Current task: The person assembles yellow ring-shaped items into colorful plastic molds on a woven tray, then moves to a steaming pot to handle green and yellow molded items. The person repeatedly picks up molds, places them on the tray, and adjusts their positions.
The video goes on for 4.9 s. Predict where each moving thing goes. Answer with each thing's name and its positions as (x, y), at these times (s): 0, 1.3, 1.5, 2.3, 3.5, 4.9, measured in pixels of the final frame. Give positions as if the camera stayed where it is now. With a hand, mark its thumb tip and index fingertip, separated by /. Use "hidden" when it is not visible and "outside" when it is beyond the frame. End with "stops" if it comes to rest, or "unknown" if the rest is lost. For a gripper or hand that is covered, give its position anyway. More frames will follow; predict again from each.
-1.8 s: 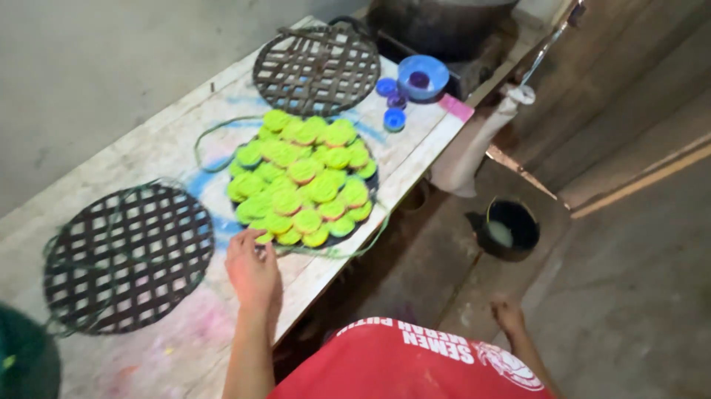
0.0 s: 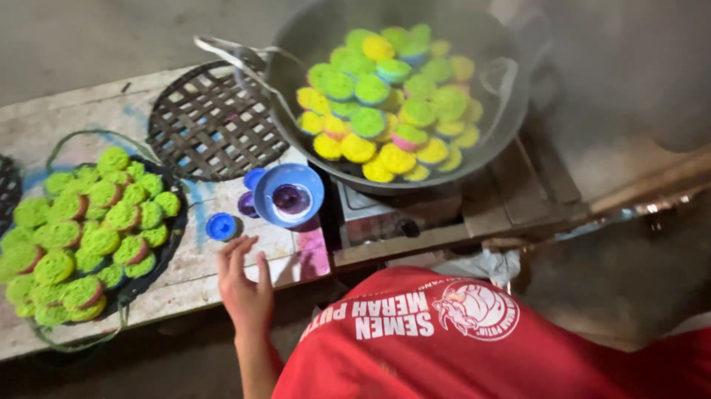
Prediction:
woven tray of green and yellow molded cakes: (387, 105) (387, 105) (387, 105) (387, 105) (361, 128) hidden
large dark wok lid: (672, 72) (505, 140) (505, 140) (505, 140) (505, 140) hidden
left hand: (262, 254)/(256, 240) (138, 116)/(159, 111) (132, 106)/(168, 104) (119, 77)/(140, 87) (159, 84)/(174, 87) unknown
right hand: (534, 25)/(531, 0) (440, 93)/(437, 87) (425, 95)/(427, 97) (465, 303)/(468, 262) (455, 117)/(454, 113) unknown

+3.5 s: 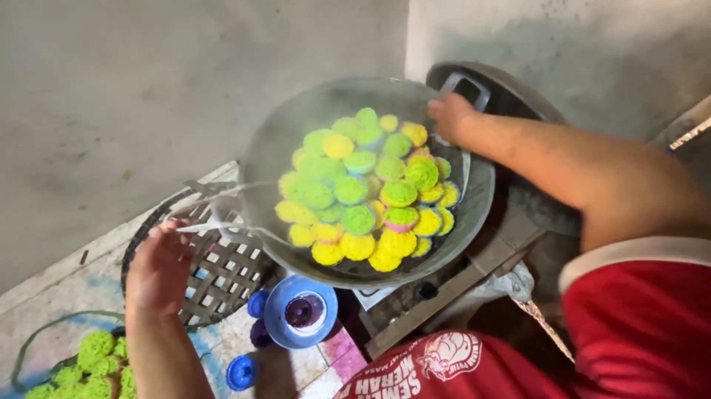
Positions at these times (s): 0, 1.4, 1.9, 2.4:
woven tray of green and yellow molded cakes: (367, 191) hidden (43, 342) outside

